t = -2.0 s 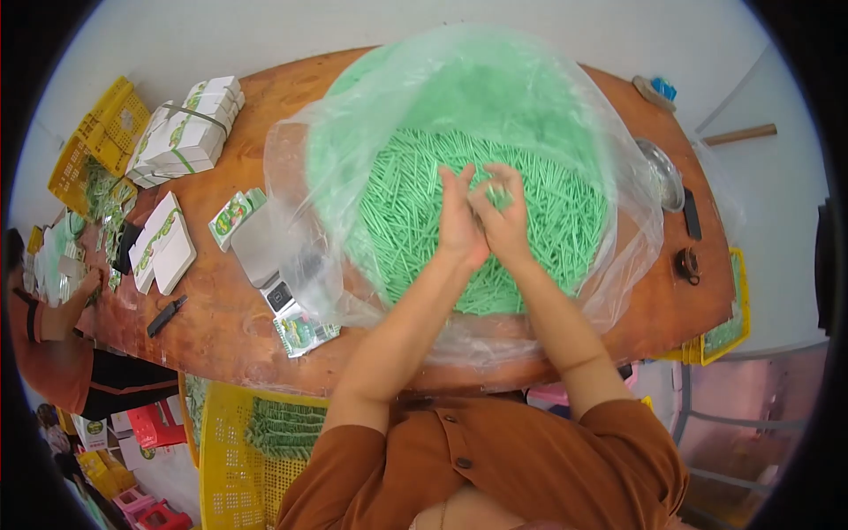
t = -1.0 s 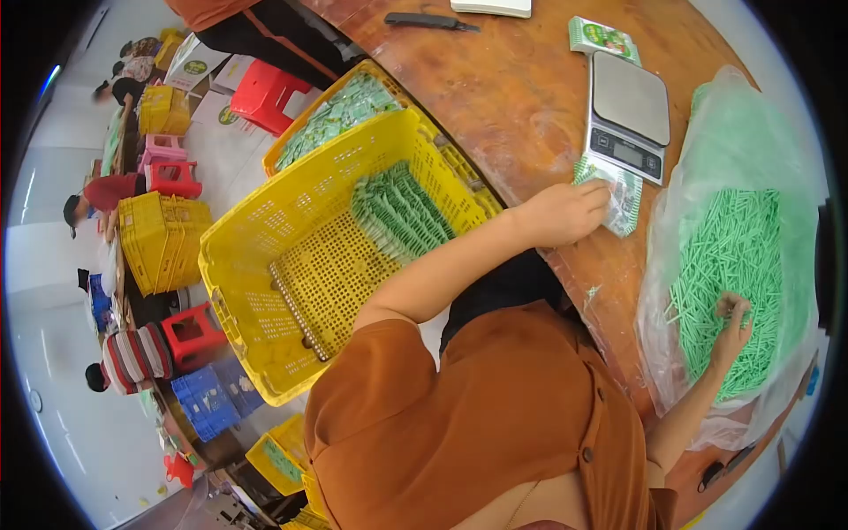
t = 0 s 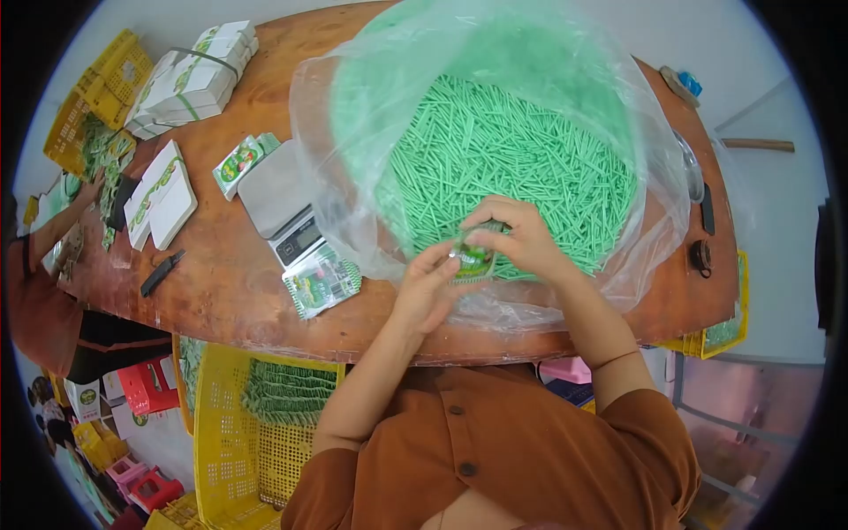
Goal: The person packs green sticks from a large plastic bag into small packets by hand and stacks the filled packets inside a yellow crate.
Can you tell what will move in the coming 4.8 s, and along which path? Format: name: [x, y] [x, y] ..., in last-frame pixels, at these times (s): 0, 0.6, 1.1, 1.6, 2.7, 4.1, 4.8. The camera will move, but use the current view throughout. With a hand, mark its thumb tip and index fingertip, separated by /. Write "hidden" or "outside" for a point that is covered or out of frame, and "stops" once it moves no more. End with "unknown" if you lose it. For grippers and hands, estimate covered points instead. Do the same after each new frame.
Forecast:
small green printed packet: [470, 260] [453, 232] [451, 237] [359, 280] [248, 406] hidden hidden
bunch of green sticks: [482, 235] [458, 223] [457, 230] hidden hidden hidden hidden
left hand: [452, 257]/[458, 238] [434, 240]/[435, 224] [429, 242]/[428, 222] [358, 302]/[339, 266] [242, 405]/[239, 404] [254, 394]/[243, 392] [261, 410]/[258, 416]
right hand: [477, 234]/[469, 216] [528, 172]/[528, 172] [486, 208]/[481, 195] [422, 262]/[398, 261] [348, 317]/[341, 315] [362, 318]/[356, 316] [360, 321]/[351, 319]

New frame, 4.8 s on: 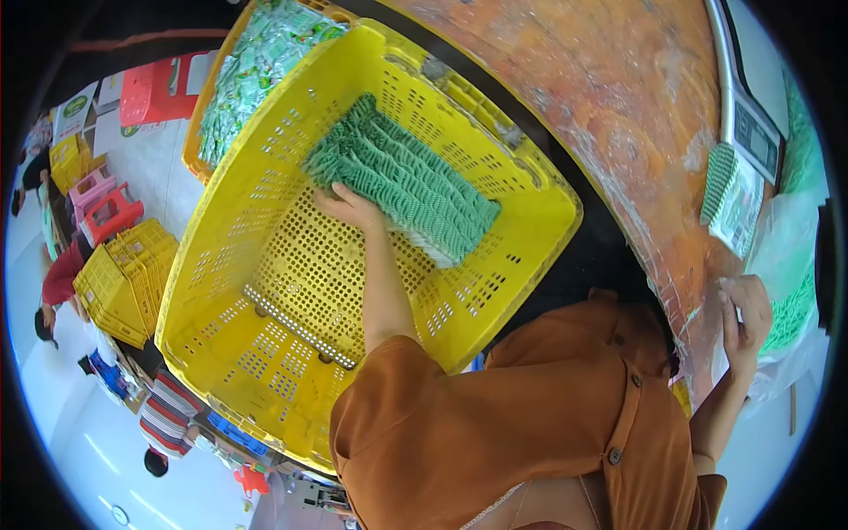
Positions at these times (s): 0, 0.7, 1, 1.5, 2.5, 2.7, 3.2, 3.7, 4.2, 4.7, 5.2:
small green printed packet: [738, 207] [738, 207] [738, 207] [738, 207] [738, 207] [738, 207] [738, 207] [738, 207] [734, 242] [755, 323] [774, 336]
bunch of green sticks: hidden hidden hidden hidden hidden [792, 337] [797, 352] [792, 379] [792, 337] [797, 351] [788, 337]
left hand: [333, 183]/[315, 186] [363, 201]/[370, 200] [494, 256]/[435, 185] [731, 323]/[752, 303] [723, 346]/[747, 337] [734, 354]/[748, 345] unknown
right hand: [722, 295]/[725, 286] [746, 388]/[755, 379] [791, 356]/[793, 351] [792, 307]/[796, 299] [806, 312]/[804, 304] [802, 330]/[796, 326] [791, 353]/[787, 343] [798, 372]/[798, 364] [793, 333]/[792, 322] [806, 342]/[799, 339] [790, 357]/[797, 347]

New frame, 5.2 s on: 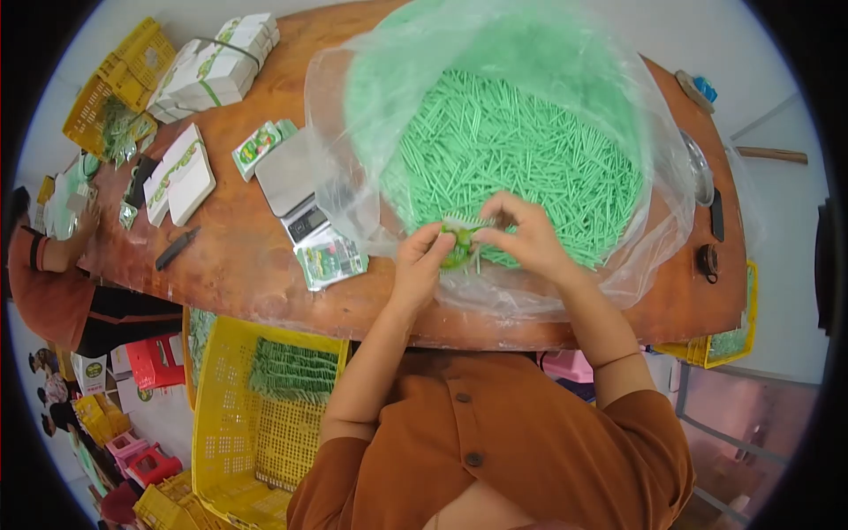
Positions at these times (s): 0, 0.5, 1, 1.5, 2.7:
small green printed packet: [458, 246] [346, 363] [301, 408] hidden hidden
left hand: [458, 244]/[460, 236] [381, 292]/[379, 261] [308, 409]/[308, 405] [310, 396]/[310, 394] [494, 135]/[528, 141]
right hand: [485, 227]/[486, 210] [431, 262]/[415, 261] [376, 347]/[364, 338] [551, 156]/[543, 146] [533, 140]/[529, 137]

